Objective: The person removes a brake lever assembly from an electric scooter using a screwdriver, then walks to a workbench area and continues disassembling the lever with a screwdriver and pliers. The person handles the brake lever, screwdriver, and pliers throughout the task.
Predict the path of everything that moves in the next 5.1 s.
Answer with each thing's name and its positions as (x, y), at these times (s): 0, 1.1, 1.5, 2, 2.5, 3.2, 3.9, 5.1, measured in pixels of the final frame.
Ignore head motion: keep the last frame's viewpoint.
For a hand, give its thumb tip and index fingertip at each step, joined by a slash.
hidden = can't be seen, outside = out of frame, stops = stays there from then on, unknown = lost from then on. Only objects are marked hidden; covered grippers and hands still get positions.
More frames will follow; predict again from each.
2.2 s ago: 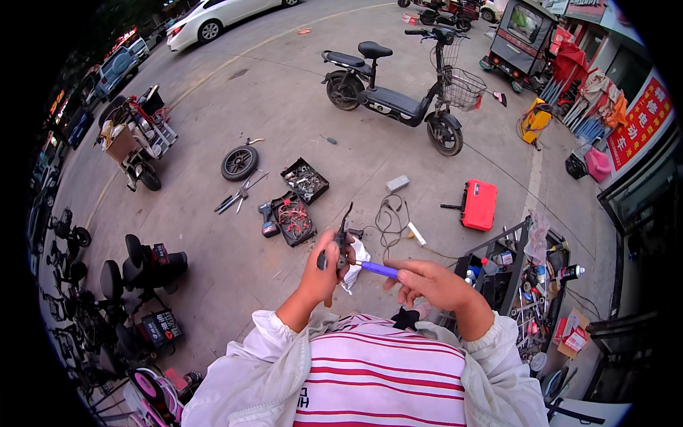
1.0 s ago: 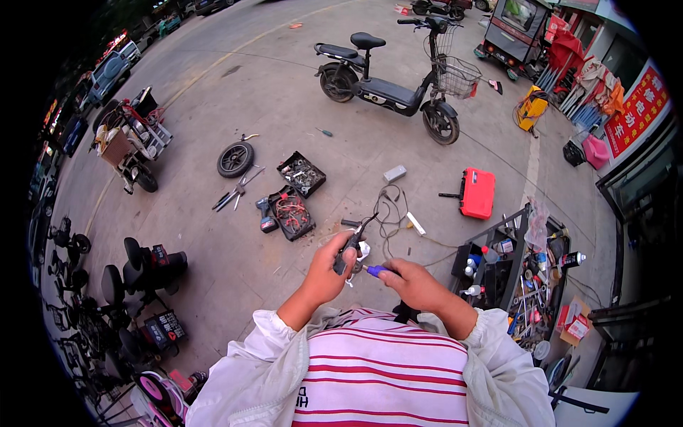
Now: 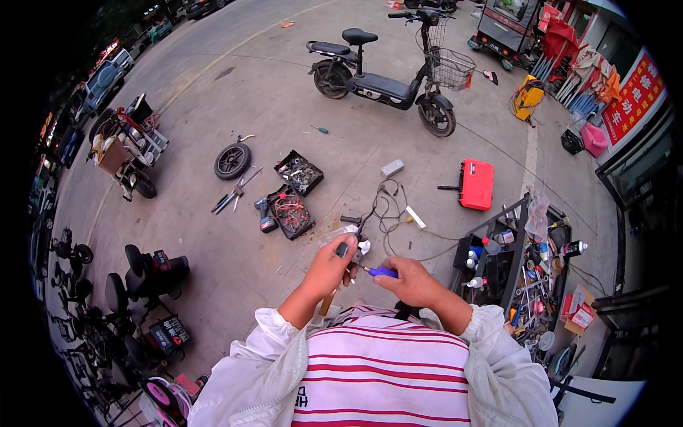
gold brake lever with black clamp: (347, 252) (348, 253) (348, 253) (355, 250) (353, 249) (316, 242) (347, 264) (260, 297)
purple-handled screwdriver: (381, 272) (382, 267) (398, 263) (403, 267) (400, 266) (408, 262) (397, 285) (353, 290)
clear and white plastic bag: (357, 243) (362, 249) hidden hidden hidden (347, 254) (369, 287) (328, 258)
left hand: (353, 236)/(366, 242) (335, 227)/(366, 239) (324, 225)/(366, 237) (332, 223)/(374, 234) (328, 223)/(372, 232) (290, 216)/(330, 222) (311, 243)/(363, 236) (226, 290)/(265, 268)
right hand: (379, 278)/(388, 271) (386, 273)/(393, 266) (394, 270)/(397, 260) (397, 275)/(401, 270) (394, 271)/(396, 273) (399, 268)/(407, 265) (392, 267)/(367, 253) (340, 275)/(322, 275)

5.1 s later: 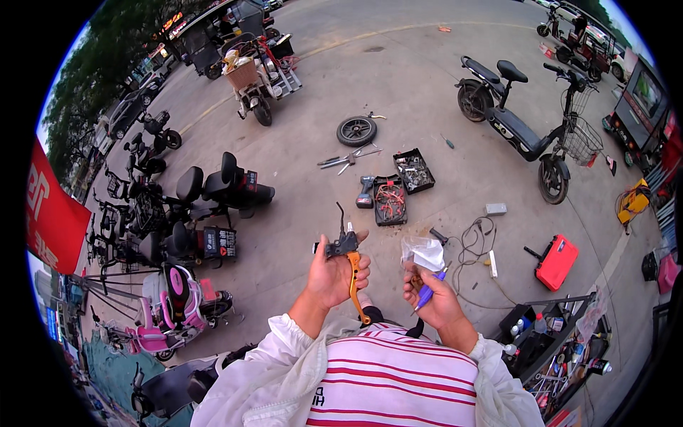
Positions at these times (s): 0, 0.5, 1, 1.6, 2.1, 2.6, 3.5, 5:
gold brake lever with black clamp: (350, 255) (313, 217) (300, 207) (364, 219) (378, 234) (384, 232) (352, 222) (350, 218)
purple-handled screwdriver: (428, 291) (381, 247) (338, 215) (396, 225) (410, 245) (411, 244) (382, 242) (369, 223)
clear and white plastic bag: (424, 254) (396, 230) (376, 216) (410, 221) (422, 232) (417, 232) (400, 233) hidden
left hand: (324, 234)/(367, 234) (289, 199)/(330, 209) (278, 186)/(316, 203) (361, 237)/(356, 232) (364, 254)/(365, 240) (373, 248)/(381, 233) (332, 242)/(340, 214) (348, 239)/(351, 217)
right hand: (426, 273)/(410, 266) (375, 228)/(362, 228) (328, 200)/(322, 205) (386, 208)/(384, 219) (402, 225)/(399, 234) (407, 223)/(403, 229) (373, 224)/(367, 229) (355, 218)/(362, 211)

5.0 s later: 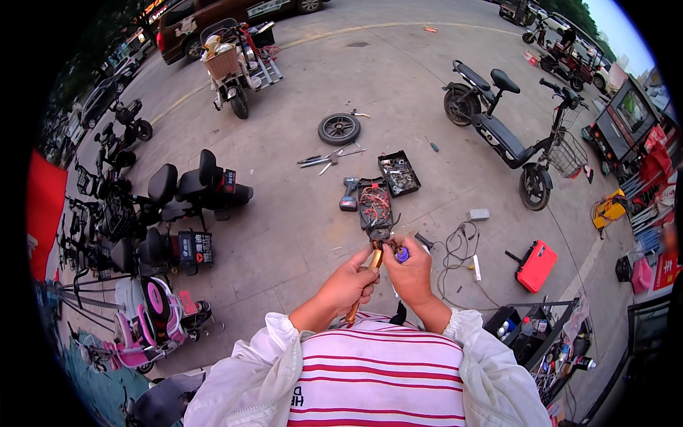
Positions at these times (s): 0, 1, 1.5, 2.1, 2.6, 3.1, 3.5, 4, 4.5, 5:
gold brake lever with black clamp: (378, 248) (373, 241) (275, 256) (250, 238) (350, 220) (434, 274) (468, 294) (423, 289) (409, 293) (397, 277)
purple-handled screwdriver: (401, 254) (426, 251) (406, 252) (403, 251) (472, 333) (480, 397) (473, 408) (492, 398) (511, 391) (448, 399)
clear and white plastic bag: hidden (400, 271) (392, 278) (434, 253) (468, 300) (407, 265) stops
left hand: (379, 271)/(375, 244) (365, 262)/(372, 238) (274, 270)/(272, 251) (249, 245)/(255, 249) (352, 227)/(354, 235) (434, 284)/(441, 272) (468, 302)/(472, 291) (427, 295)/(431, 284) (414, 299)/(417, 288) (399, 290)/(398, 283)
right hand: (386, 248)/(392, 241) (424, 227)/(410, 224) (409, 229)/(387, 223) (403, 232)/(393, 224) (484, 318)/(481, 308) (495, 388)/(492, 382) (488, 401)/(486, 395) (506, 393)/(506, 390) (523, 386)/(521, 384) (464, 391)/(461, 392)

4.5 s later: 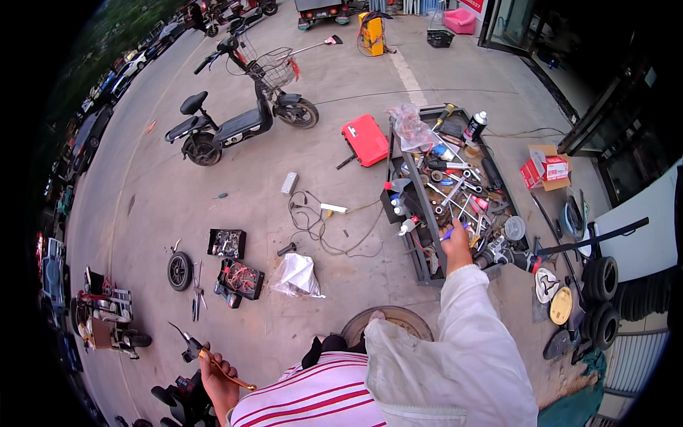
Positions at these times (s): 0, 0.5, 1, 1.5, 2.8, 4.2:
gold brake lever with black clamp: (201, 353) (197, 351) (177, 400) (176, 421) (114, 357) (98, 317)
purple-handled screwdriver: (451, 233) (414, 315) (329, 313) (193, 354) (115, 341) (106, 298)
left hand: (204, 354)/(207, 343) (206, 355)/(204, 351) (180, 404)/(175, 396) (178, 421)/(176, 418) (113, 358)/(116, 357) (96, 314)/(98, 313)
right hand: (453, 217)/(451, 217) (412, 295)/(413, 298) (316, 301)/(319, 304) (189, 359)/(192, 359) (116, 349)/(114, 344) (105, 300)/(105, 297)

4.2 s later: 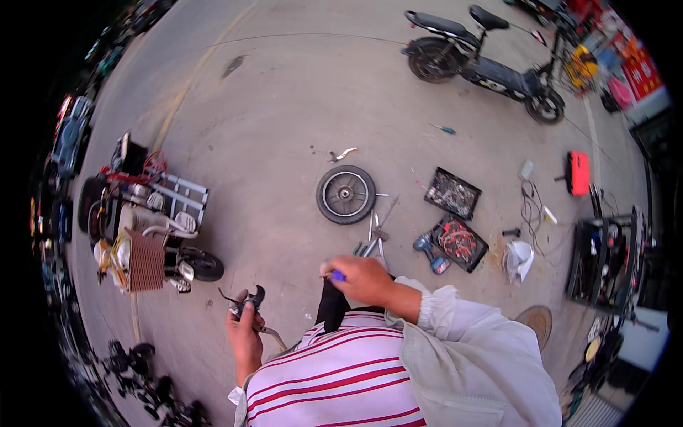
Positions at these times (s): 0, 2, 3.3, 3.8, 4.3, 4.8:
gold brake lever with black clamp: (250, 309) (199, 187) (298, 140) (316, 142) (312, 147) (318, 150)
purple-handled screwdriver: (338, 275) (340, 249) (362, 228) (401, 179) (352, 226) (352, 226)
pliers with teal and black handles: (362, 249) (362, 249) hidden hidden (360, 250) (369, 234)
scooter wheel with black tire: (346, 194) (346, 194) (344, 202) (365, 175) stops
left hand: (248, 303)/(246, 292) (187, 171)/(204, 172) (297, 127)/(304, 131) (319, 129)/(324, 135) (316, 135)/(321, 140) (323, 137)/(328, 145)
right hand: (333, 279)/(331, 271) (334, 248)/(335, 250) (359, 221)/(360, 229) (396, 175)/(400, 182) (357, 247)/(366, 251) (366, 231)/(375, 233)

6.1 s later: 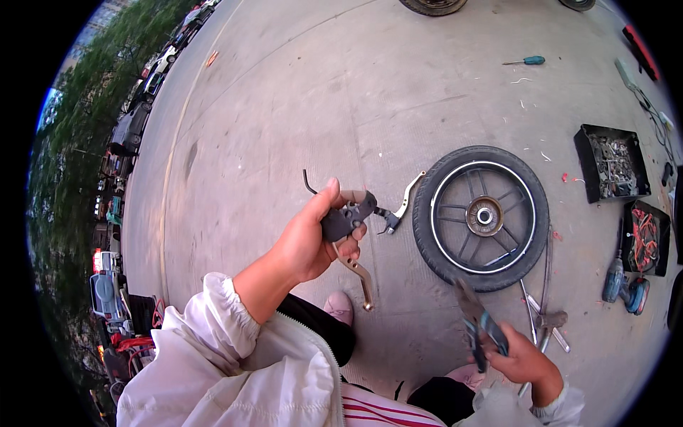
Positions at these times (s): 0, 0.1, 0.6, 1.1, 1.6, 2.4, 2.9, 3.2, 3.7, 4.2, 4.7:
gold brake lever with black clamp: (344, 227) (345, 223) (357, 237) (357, 243) (359, 239) (365, 254) (287, 200) (340, 231) (354, 238) (367, 248) (367, 244)
pliers with teal and black handles: (477, 320) (450, 296) (397, 296) (397, 303) (407, 279) (417, 299) (453, 304) (425, 300) (398, 309) (407, 305) (408, 293)
left hand: (331, 178)/(369, 201) (332, 175)/(370, 196) (347, 221)/(376, 218) (352, 260)/(374, 225) (371, 244)/(366, 232) (370, 256)/(376, 239) (275, 176)/(290, 166) (336, 213)/(351, 206) (363, 252)/(372, 226) (375, 270)/(378, 234) (380, 254)/(375, 237)
right hand: (489, 359)/(482, 342) (468, 344)/(464, 336) (433, 353)/(399, 332) (427, 358)/(400, 342) (437, 311)/(431, 302) (441, 344)/(433, 332) (466, 334)/(458, 326) (446, 336)/(431, 322) (427, 362)/(395, 336) (427, 357)/(407, 340) (422, 327)/(429, 297)

